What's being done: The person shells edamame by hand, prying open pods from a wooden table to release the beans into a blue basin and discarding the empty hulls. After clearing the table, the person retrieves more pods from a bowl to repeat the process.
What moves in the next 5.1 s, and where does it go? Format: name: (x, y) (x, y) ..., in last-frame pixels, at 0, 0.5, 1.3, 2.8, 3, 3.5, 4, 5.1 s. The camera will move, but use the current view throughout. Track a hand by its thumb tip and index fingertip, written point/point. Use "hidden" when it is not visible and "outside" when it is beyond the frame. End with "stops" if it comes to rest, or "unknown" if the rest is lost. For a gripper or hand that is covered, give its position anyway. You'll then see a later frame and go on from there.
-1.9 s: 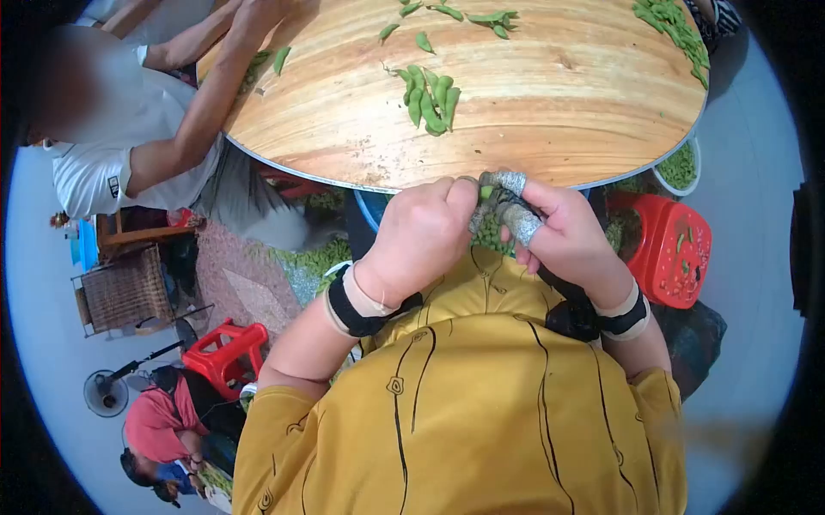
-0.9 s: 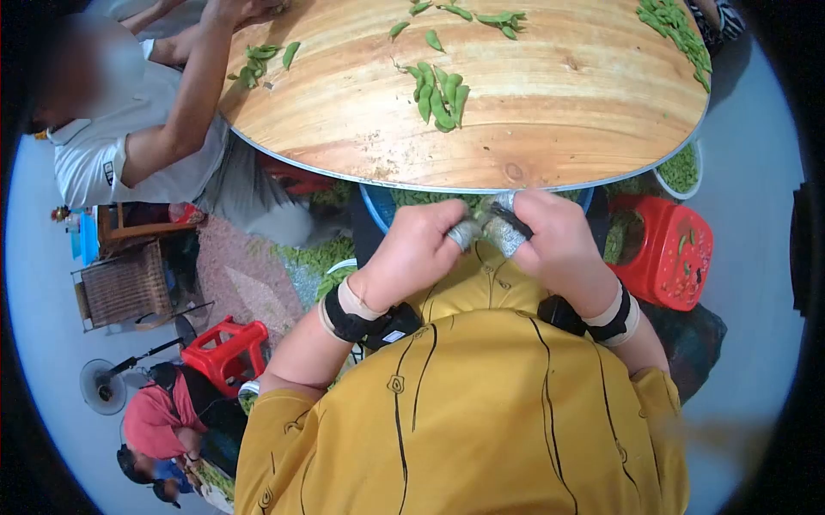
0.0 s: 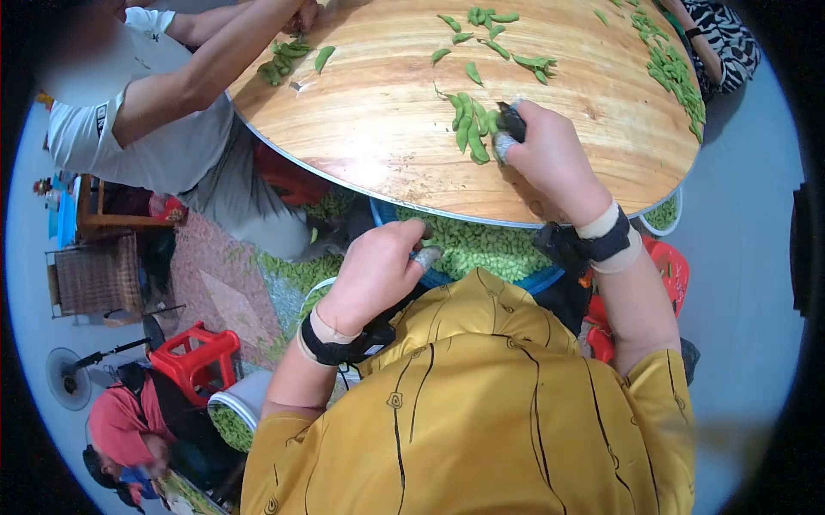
small black-handled knife: (511, 121) (543, 203) (540, 218) (542, 233) (549, 232) (537, 242) (524, 256) (565, 202)
green edamame pod: (494, 124) (500, 174) (520, 216) hidden hidden hidden (485, 268) hidden
green edamame pod: (498, 142) (498, 142) (498, 142) (498, 142) (498, 142) (498, 142) (498, 142) (514, 187)
left hand: (432, 253)/(414, 243) (501, 194)/(512, 192) (516, 234)/(516, 235) (506, 260)/(504, 253) (498, 258)/(491, 262) (499, 288)/(492, 278) (472, 274)/(464, 289) (520, 245)/(518, 231)
right hand: (504, 135)/(515, 126) (532, 223)/(521, 199) (541, 231)/(516, 212) (527, 239)/(527, 217) (529, 246)/(527, 232) (520, 257)/(519, 237) (506, 270)/(505, 245) (545, 218)/(543, 192)

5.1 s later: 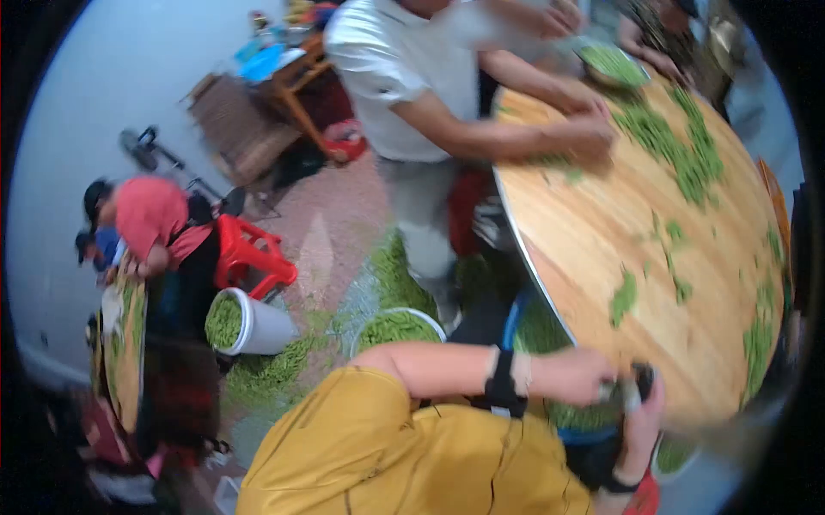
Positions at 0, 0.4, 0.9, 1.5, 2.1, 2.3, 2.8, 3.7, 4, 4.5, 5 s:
small black-handled knife: (642, 381) (629, 384) (627, 383) (624, 391) (621, 397) (627, 397) (607, 397) (609, 388) (603, 392) (597, 402) (638, 325)
green edamame pod: (618, 355) (614, 365) (608, 379) (603, 382) (599, 384) (600, 383) (589, 382) (587, 384) (585, 379) (560, 375) hidden
left hand: (603, 388)/(606, 380) (606, 377)/(616, 377) (597, 382)/(601, 380) (590, 389)/(593, 379) (602, 383)/(602, 392) (590, 390)/(597, 395) (580, 388)/(590, 390) (572, 388)/(588, 391) (569, 384)/(586, 386) (548, 367)/(559, 371) (513, 353)/(511, 339)
right hand: (626, 383)/(634, 368) (621, 401)/(623, 370) (620, 394)/(615, 380) (615, 393)/(613, 377) (615, 403)/(613, 384) (614, 396)/(627, 381) (598, 404)/(610, 396) (593, 393)/(607, 385) (590, 397)/(601, 386) (595, 401)/(603, 394) (631, 329)/(639, 327)

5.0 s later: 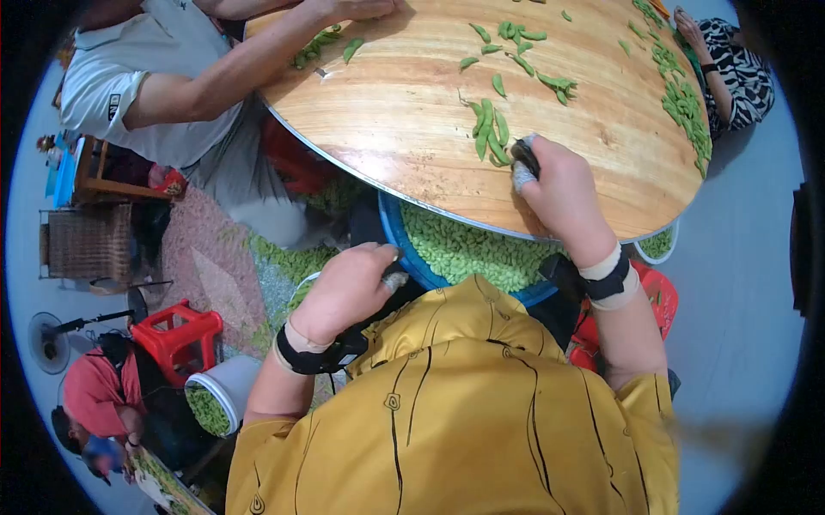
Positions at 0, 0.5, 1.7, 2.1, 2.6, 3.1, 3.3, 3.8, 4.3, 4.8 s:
small black-handled knife: (526, 157) (544, 142) (556, 231) (556, 236) (545, 235) (557, 239) (560, 238) (541, 257) (534, 264) (541, 252)
green edamame pod: (500, 127) (509, 133) (530, 211) (538, 232) (528, 224) (534, 237) (533, 232) (513, 246) (493, 237) (516, 263)
left hand: (399, 277)/(387, 263) (438, 269)/(421, 259) (517, 232)/(522, 233) (514, 246)/(517, 234) (494, 241)/(506, 230) (522, 226)/(531, 242) (518, 246)/(529, 250) (483, 262)/(507, 261) (472, 254)/(478, 254) (505, 292)/(510, 287)
right hand: (521, 166)/(530, 158) (532, 152)/(536, 144) (555, 250)/(536, 208) (555, 247)/(536, 220) (548, 260)/(522, 226) (556, 254)/(536, 229) (552, 253)/(534, 236) (544, 272)/(549, 256) (532, 274)/(540, 258) (523, 270)/(520, 272)

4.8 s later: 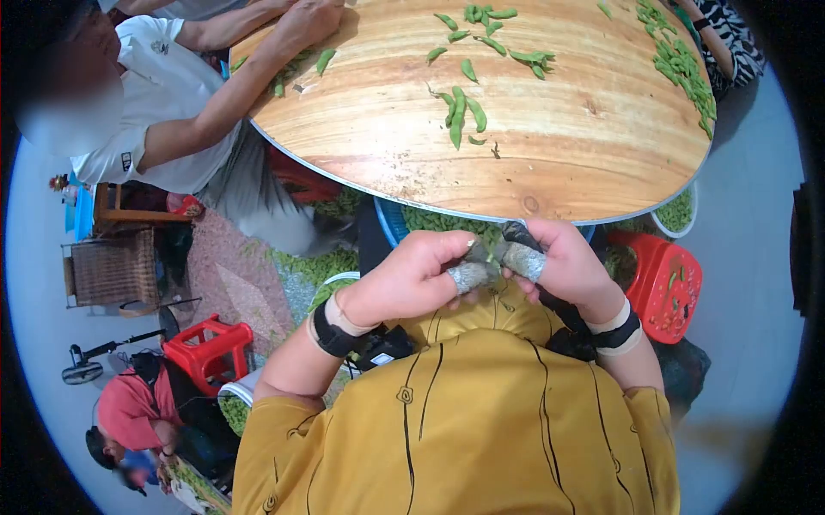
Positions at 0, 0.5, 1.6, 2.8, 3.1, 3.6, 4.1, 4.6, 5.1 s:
small black-handled knife: (522, 237) (463, 103) (517, 202) (513, 208) (522, 212) (514, 228) (524, 234) (489, 100) (528, 169)
long green edamame pod: (458, 116) (454, 121) (485, 192) (489, 195) (493, 215) (475, 220) (497, 248) hidden hidden
green edamame pod: (478, 113) (478, 113) (478, 113) (478, 113) (478, 113) (478, 113) (478, 113) (474, 108) (488, 179)
left hand: (481, 282)/(488, 277) (411, 270)/(397, 253) (470, 212)/(481, 197) (467, 218)/(474, 209) (475, 214)/(493, 215) (457, 235)/(472, 225) (486, 278)/(487, 273) (368, 267)/(361, 255) (482, 203)/(495, 199)
right hand: (503, 258)/(502, 260) (457, 117)/(472, 97) (512, 217)/(487, 181) (505, 219)/(486, 200) (520, 230)/(495, 205) (517, 247)/(518, 227) (508, 258)/(504, 258) (482, 111)/(492, 102) (508, 187)/(497, 181)

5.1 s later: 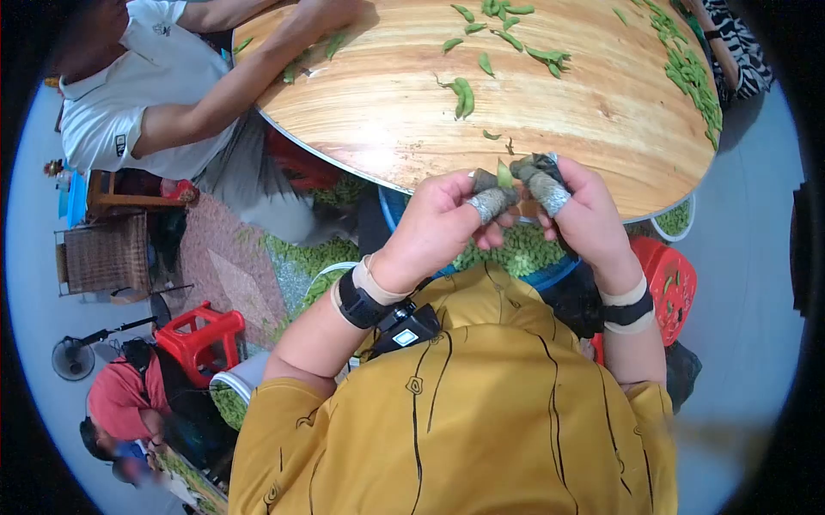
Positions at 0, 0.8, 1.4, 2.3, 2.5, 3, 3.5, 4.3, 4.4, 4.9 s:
small black-handled knife: (547, 169) (540, 203) (503, 94) (567, 159) (564, 164) (558, 166) (558, 216) (573, 232) (560, 235) (537, 251)
green edamame pod: (504, 175) (525, 202) hidden hidden hidden hidden hidden hidden hidden hidden
green edamame pod: (467, 95) (467, 95) (467, 95) (516, 145) (504, 125) (523, 156) (527, 213) (528, 232) (527, 236) (502, 249)
curved green edamame pod: (459, 98) (459, 98) (459, 98) (504, 131) (468, 142) stops
left hand: (500, 200)/(511, 196) (512, 219)/(520, 222) (369, 261)/(364, 250) (513, 166)/(512, 162) (507, 148)/(517, 153) (528, 179)/(532, 188) (527, 249)/(524, 239) (516, 255)/(538, 254) (506, 263)/(537, 260) (486, 252)/(487, 258)
right hand: (526, 185)/(514, 179) (543, 216)/(520, 195) (495, 109)/(502, 101) (531, 109)/(529, 122) (536, 112)/(528, 117) (555, 181)/(537, 171) (557, 226)/(534, 211) (553, 237)/(551, 208) (541, 250)/(550, 223) (535, 261)/(542, 247)

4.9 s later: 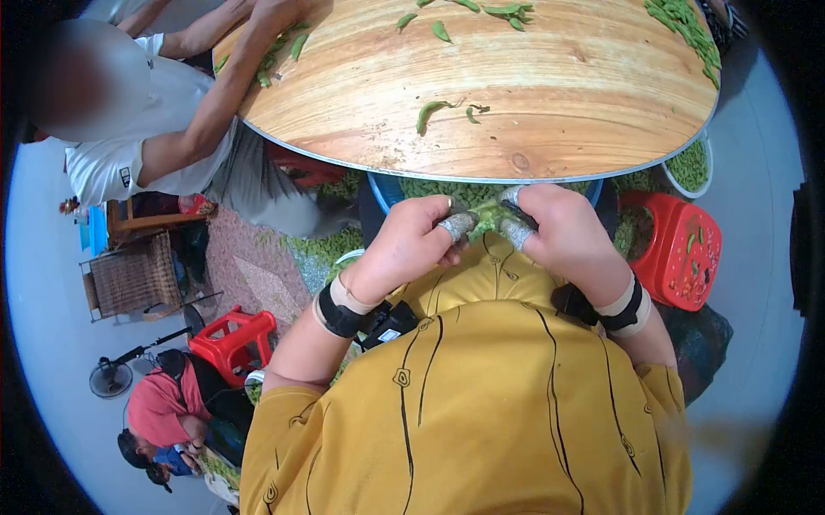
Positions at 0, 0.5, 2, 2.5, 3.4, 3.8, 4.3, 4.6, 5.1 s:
small black-handled knife: (518, 214) (513, 204) (540, 170) (559, 160) (547, 162) (547, 166) (540, 168) (547, 180) (538, 187)
curved green edamame pod: (428, 113) (428, 113) (505, 163) (505, 140) (513, 149) (521, 159) (514, 160) (508, 181) (509, 197)
left hand: (464, 222)/(467, 228) (479, 247)/(489, 242) (472, 157)/(487, 150) (498, 163)/(513, 159) (496, 173)/(513, 168) (505, 179)/(515, 167) (488, 186)/(491, 165) (498, 172)/(510, 182) (484, 204)/(505, 208)
right hand: (518, 225)/(522, 210) (488, 224)/(488, 221) (542, 186)/(526, 152) (551, 181)/(528, 149) (548, 180)/(518, 143) (548, 181)/(520, 156) (537, 181)/(511, 164) (550, 188)/(520, 169) (523, 207)/(521, 173)

